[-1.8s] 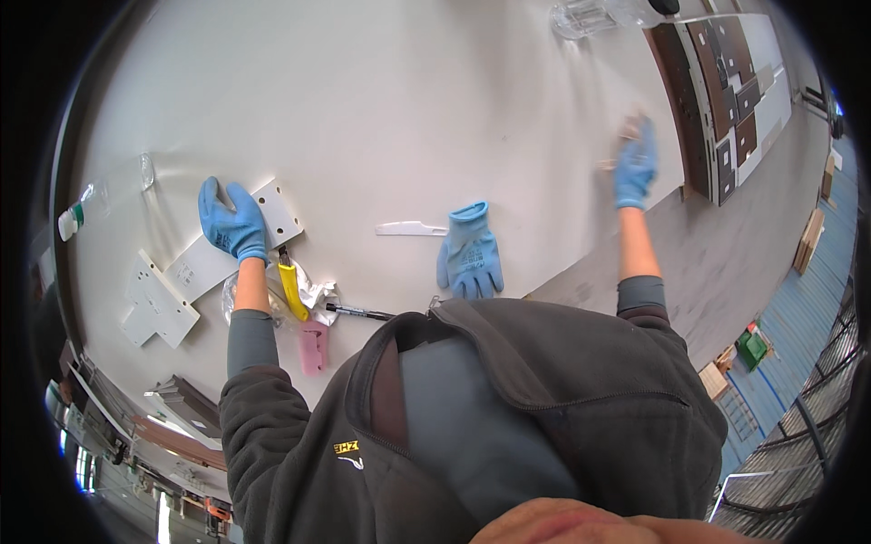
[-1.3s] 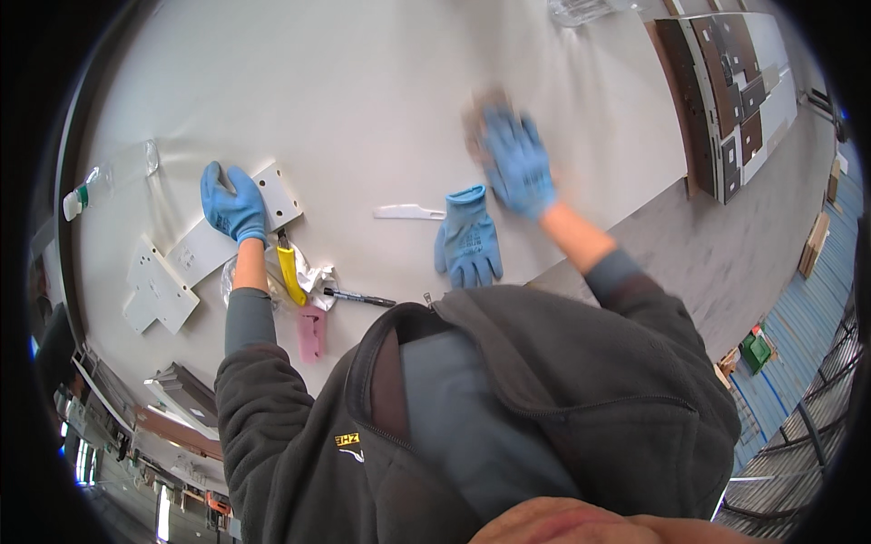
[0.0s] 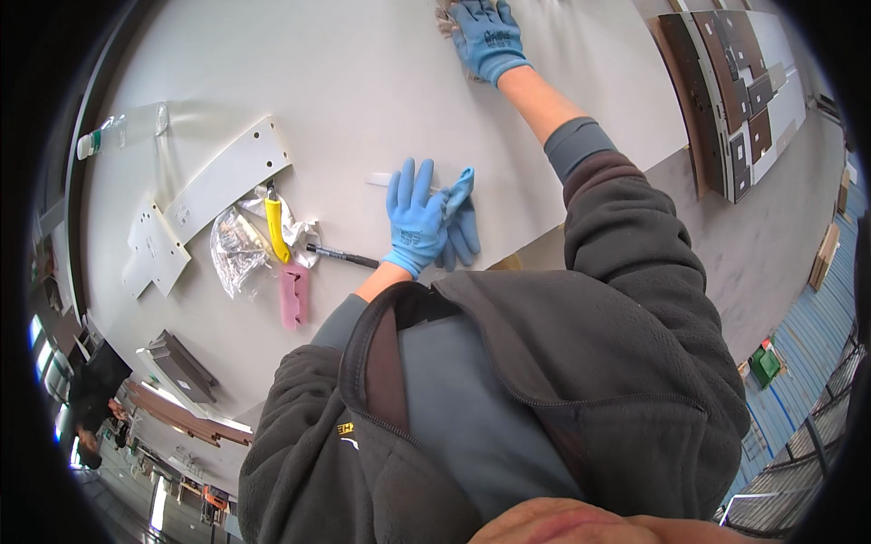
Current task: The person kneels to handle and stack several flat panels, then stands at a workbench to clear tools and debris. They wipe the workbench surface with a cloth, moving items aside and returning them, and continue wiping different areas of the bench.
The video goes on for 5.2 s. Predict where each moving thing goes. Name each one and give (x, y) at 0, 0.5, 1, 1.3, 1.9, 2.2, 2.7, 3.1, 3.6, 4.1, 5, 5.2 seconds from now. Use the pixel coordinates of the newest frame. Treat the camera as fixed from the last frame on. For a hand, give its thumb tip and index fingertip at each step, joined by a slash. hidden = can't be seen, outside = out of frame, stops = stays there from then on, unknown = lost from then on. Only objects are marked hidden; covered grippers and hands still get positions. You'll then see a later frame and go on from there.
beige wiping cloth: (452, 19) (537, 139) (353, 70) (636, 66) (523, 40) (589, 81) (417, 17) (505, 160) (408, 120) outside (191, 165) (223, 137)
spare blue work gloves: (459, 220) (384, 184) (381, 191) (381, 193) (379, 194) (384, 191) (385, 189) (387, 186) (391, 189) (396, 142) (398, 190) (399, 142)
white plastic scraper: (382, 180) (302, 179) (298, 181) (298, 183) (297, 183) (300, 183) (302, 183) (302, 179) (309, 179) (332, 110) stops
left hand: (446, 205)/(444, 192) (370, 172)/(356, 161) (362, 175)/(350, 154) (363, 176)/(351, 160) (363, 177)/(351, 159) (365, 178)/(352, 165) (367, 178)/(353, 165) (368, 174)/(353, 163) (374, 180)/(356, 160) (387, 132)/(384, 105) (404, 153)/(400, 127) (390, 132)/(386, 107)
right hand: (459, 41)/(458, 18) (536, 164)/(536, 143) (365, 97)/(359, 83) (623, 63)/(624, 59) (520, 69)/(520, 56) (559, 97)/(572, 82) (429, 36)/(423, 11) (519, 179)/(513, 158) (427, 150)/(414, 127) outside (211, 166)/(202, 175) (251, 134)/(240, 144)

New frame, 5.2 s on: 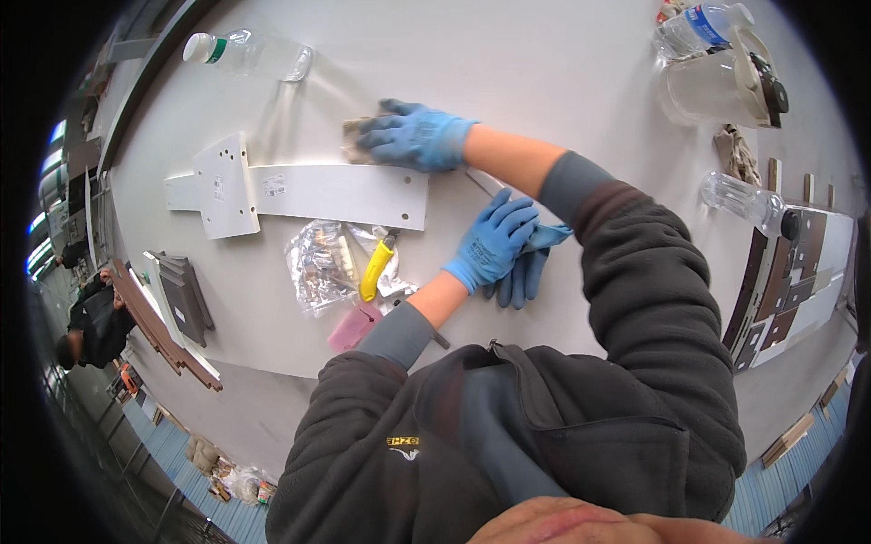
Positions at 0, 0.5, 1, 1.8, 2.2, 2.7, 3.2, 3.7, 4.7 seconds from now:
beige wiping cloth: (361, 139) (676, 230) (692, 263) (552, 140) (307, 107) (289, 104) (472, 56) (490, 51) (633, 368)
spare blue work gloves: (528, 264) (549, 194) (574, 40) stops
white plastic scraper: (485, 182) (503, 115) (509, 61) outside stops
long white panel: (308, 192) (308, 192) (301, 190) (311, 132) (302, 139) stops
left hand: (521, 244)/(534, 225) (549, 165)/(564, 144) (363, 177)/(378, 122) (295, 150)/(263, 125) (284, 158)/(250, 142) (284, 153)/(249, 139) (284, 154)/(250, 140) (283, 154)/(248, 140) (285, 143)/(246, 130)
right hand: (393, 157)/(374, 157) (665, 242)/(668, 223) (677, 273)/(686, 259) (547, 155)/(558, 119) (315, 85)/(300, 73) (305, 122)/(287, 104) (478, 67)/(466, 47) (499, 59)/(490, 46) (647, 379)/(648, 362)

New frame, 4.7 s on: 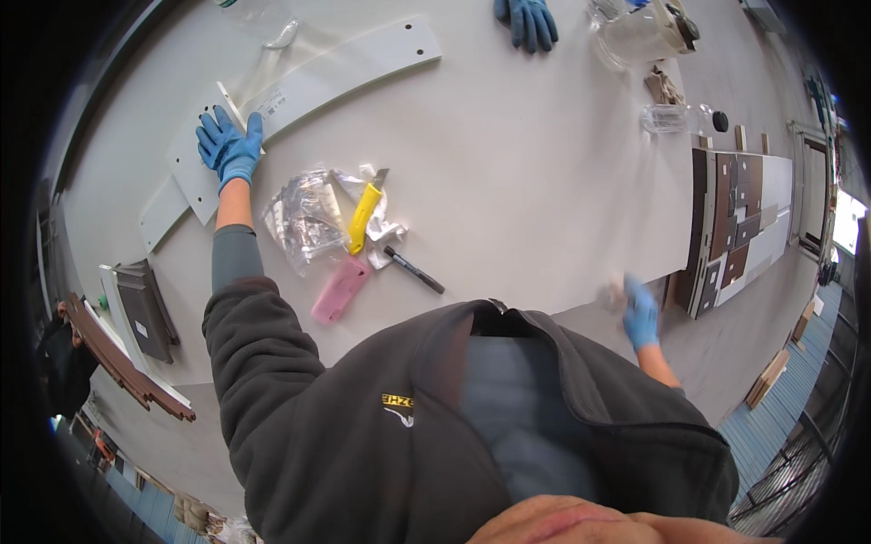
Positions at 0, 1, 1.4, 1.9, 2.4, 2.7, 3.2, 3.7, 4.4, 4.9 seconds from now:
beige wiping cloth: (616, 292) (565, 292) (582, 278) (577, 226) (580, 224) (582, 220) stops
yellow utility knife with crumpled wrapper: (366, 212) (384, 194) (440, 112) (480, 2) (490, 3) (497, 3) (509, 5) stops
clear plastic bag of hardware: (306, 218) (306, 218) (306, 218) (306, 218) (306, 218) (306, 218) (313, 193) outside outside outside
pink plastic case: (340, 290) (340, 290) (340, 290) (340, 290) (340, 290) (340, 290) (340, 290) (340, 290) (340, 290) (348, 227)
left hand: (257, 117)/(218, 105) (378, 205)/(368, 181) (430, 121)/(414, 85) outside (396, 118)/(369, 95) (356, 281)/(315, 265) (283, 202)/(276, 197) outside (333, 270)/(285, 248) (368, 237)/(330, 215)
right hand: (632, 300)/(628, 283) (575, 320)/(565, 312) (598, 290)/(593, 274) (585, 238)/(588, 224) (587, 232)/(588, 217) (588, 227)/(588, 210) (588, 231)/(591, 213) (583, 236)/(587, 219) (588, 229)/(591, 214) (589, 229)/(591, 213)

